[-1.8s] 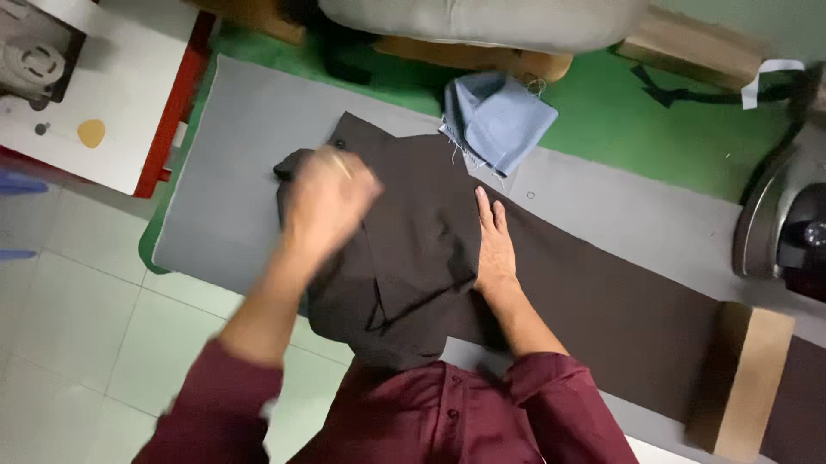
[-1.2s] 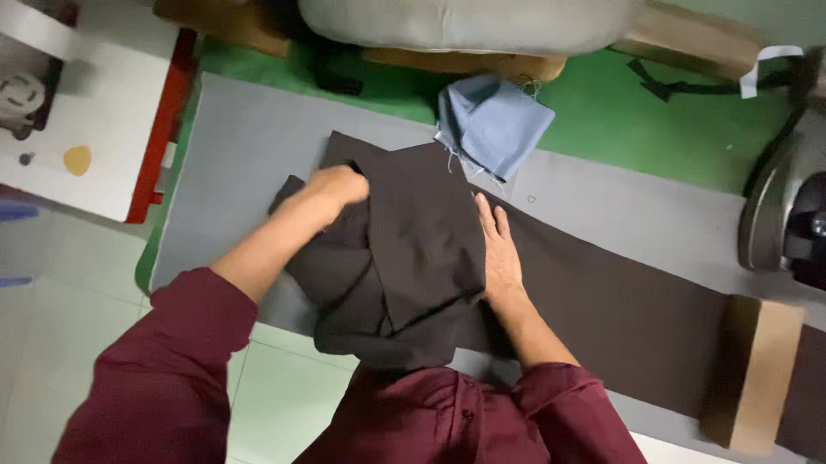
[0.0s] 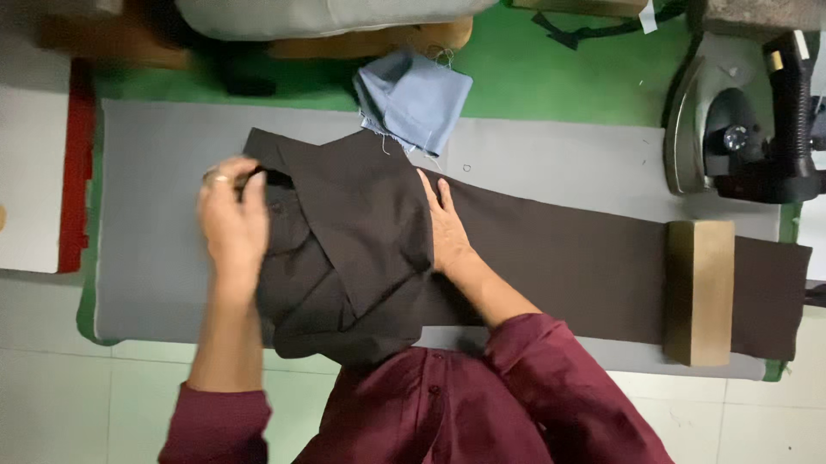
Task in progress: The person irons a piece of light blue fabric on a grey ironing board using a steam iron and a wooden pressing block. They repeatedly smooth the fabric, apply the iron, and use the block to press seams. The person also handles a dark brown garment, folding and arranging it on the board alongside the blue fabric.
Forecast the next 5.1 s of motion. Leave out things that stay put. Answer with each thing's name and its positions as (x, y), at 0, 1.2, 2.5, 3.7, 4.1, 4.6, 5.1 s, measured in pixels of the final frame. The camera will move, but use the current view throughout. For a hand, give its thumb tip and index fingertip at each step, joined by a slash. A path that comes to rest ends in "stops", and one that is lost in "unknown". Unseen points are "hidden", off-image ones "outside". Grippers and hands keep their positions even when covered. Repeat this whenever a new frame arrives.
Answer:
dark brown trousers: (484, 251) (475, 250) (464, 268) stops
light blue pressing cloth: (413, 101) (413, 101) (413, 101) (591, 145) (495, 204) (501, 177) (551, 203)
left hand: (264, 184)/(274, 171) (425, 180)/(410, 180) (441, 220)/(433, 181) (372, 119)/(383, 94) (371, 196)/(382, 189) (373, 181)/(382, 182) (463, 217)/(457, 177)
right hand: (401, 240)/(395, 196) (412, 307)/(394, 263) (449, 230)/(475, 192) unknown

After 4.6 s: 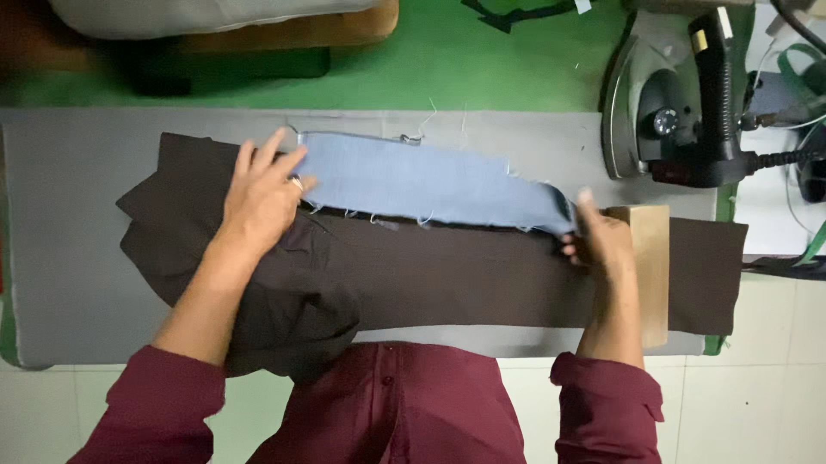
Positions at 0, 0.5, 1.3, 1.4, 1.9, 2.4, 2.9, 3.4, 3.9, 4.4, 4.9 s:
light blue pressing cloth: (426, 183) (465, 214) stops
steam iron: (674, 110) (674, 110) (525, 208) (496, 214) (373, 185) (493, 205) (487, 202) (379, 171) (495, 205) (654, 91) (650, 97)
left hand: (302, 190)/(311, 191) (401, 222)/(394, 180) (394, 232)/(392, 191) (359, 237)/(350, 202) (330, 245)/(320, 242) (375, 220)/(366, 177) (375, 222)/(360, 179) (327, 270)/(320, 248) (407, 338)/(405, 319) (406, 356)/(404, 335) (423, 321)/(429, 305)
right hand: (588, 199)/(580, 229) (671, 169)/(716, 157) (490, 216)/(522, 205) (456, 224)/(488, 215) (303, 186)/(346, 172) (462, 220)/(476, 197) (453, 217)/(471, 198) (342, 187)/(358, 173) (501, 213)/(505, 197) (681, 50)/(703, 64) (615, 276)/(680, 257)

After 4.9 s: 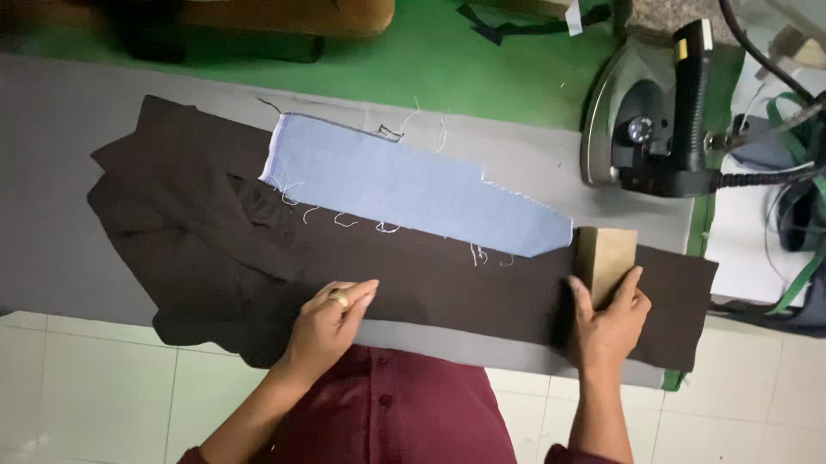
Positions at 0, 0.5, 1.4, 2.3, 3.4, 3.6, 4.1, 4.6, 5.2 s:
dark brown trousers: (381, 258) (381, 258) (377, 266) (354, 268) (370, 265) (321, 270) (377, 260) (354, 266) (365, 264)
wooden pressing block: (607, 284) (429, 203) (376, 162) stops
left hand: (369, 302)/(378, 287) (275, 338)/(279, 319) (105, 328)/(110, 343) (232, 352)/(233, 342) (214, 209)/(205, 196) (44, 222)/(9, 220) (127, 287)/(99, 289) (218, 305)/(217, 321) (238, 316)/(232, 328)
right hand: (574, 288)/(639, 275) (395, 227)/(401, 182) (294, 282)/(297, 242) (279, 299)/(276, 268) (289, 296)/(289, 261) (258, 306)/(271, 257) (309, 270)/(311, 244) (269, 295)/(295, 242) (266, 312)/(290, 253)

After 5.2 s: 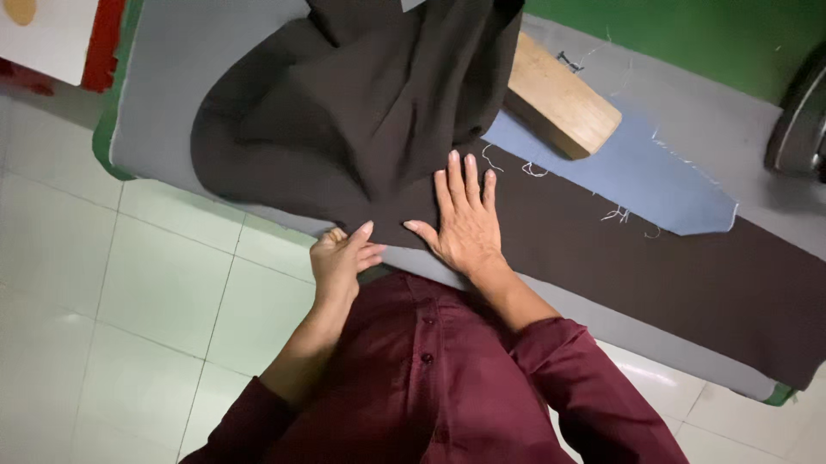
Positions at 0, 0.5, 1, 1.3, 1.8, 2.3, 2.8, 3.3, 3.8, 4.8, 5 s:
dark brown trousers: (510, 206) (522, 206) (541, 219) (548, 226) (552, 223) (583, 232) (631, 241) (567, 229) (514, 208) stops
left hand: (369, 232)/(357, 244) (452, 230)/(446, 218) (499, 231)/(499, 181) (493, 235)/(491, 183) (517, 238)/(519, 200) (586, 280)/(603, 226) (581, 297)/(606, 247) (585, 299)/(611, 245) (598, 277)/(609, 232) (400, 283)/(406, 241) (369, 290)/(373, 254)
right hand: (405, 234)/(436, 179) (455, 226)/(468, 190) (764, 310)/(821, 319) (767, 280)/outside outside outside outside outside (634, 260)/(666, 231) (454, 227)/(472, 193) (427, 231)/(440, 201)

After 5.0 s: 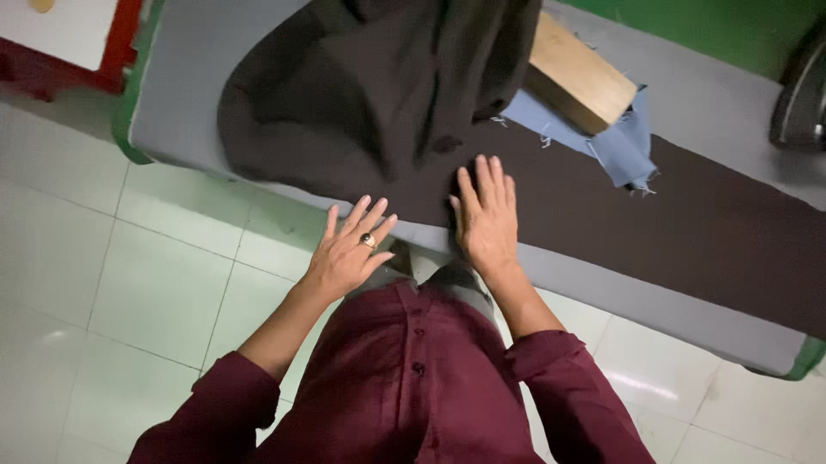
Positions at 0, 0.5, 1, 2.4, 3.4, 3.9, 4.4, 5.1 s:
dark brown trousers: (523, 180) (504, 175) (500, 180) (557, 183) stops
light blue pressing cloth: (594, 138) (594, 138) (594, 138) (594, 138) (594, 138) (649, 115) (699, 199) (520, 232)
wooden pressing block: (574, 75) (574, 75) (574, 75) (574, 75) (718, 20) (736, 61) stops
left hand: (392, 263)/(396, 227) (259, 186)/(239, 175) (252, 137)/(237, 128) (499, 208)/(490, 162) (467, 224)/(465, 191) (549, 193)/(564, 125) (476, 143)/(523, 119) (439, 234)/(459, 212)
right hand: (450, 203)/(463, 172) (398, 197)/(448, 158) (398, 197)/(447, 160) (714, 250)/(761, 232) (729, 33)/(715, 46) (814, 134)/(808, 140) outside (693, 258)/(734, 244)

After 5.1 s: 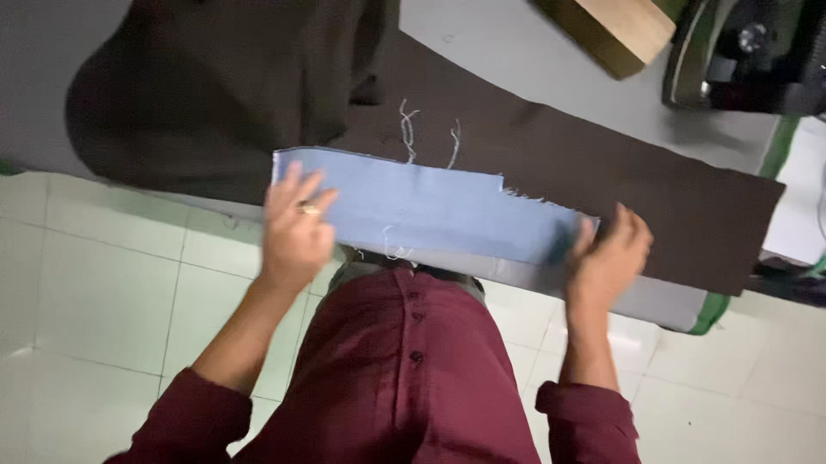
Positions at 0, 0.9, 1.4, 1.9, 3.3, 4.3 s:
steam iron: (749, 49) (754, 50) (548, 245) (410, 220) (360, 221) (505, 248)
left hand: (321, 225)/(338, 201) (442, 213)/(441, 161) (434, 215)/(427, 167) (303, 255)/(295, 214) (575, 289)/(587, 255) (410, 278)/(406, 222)
right hand: (588, 226)/(621, 210) outside (522, 251)/(556, 250) (339, 235)/(391, 228) (340, 260)/(358, 233) (476, 274)/(501, 259)

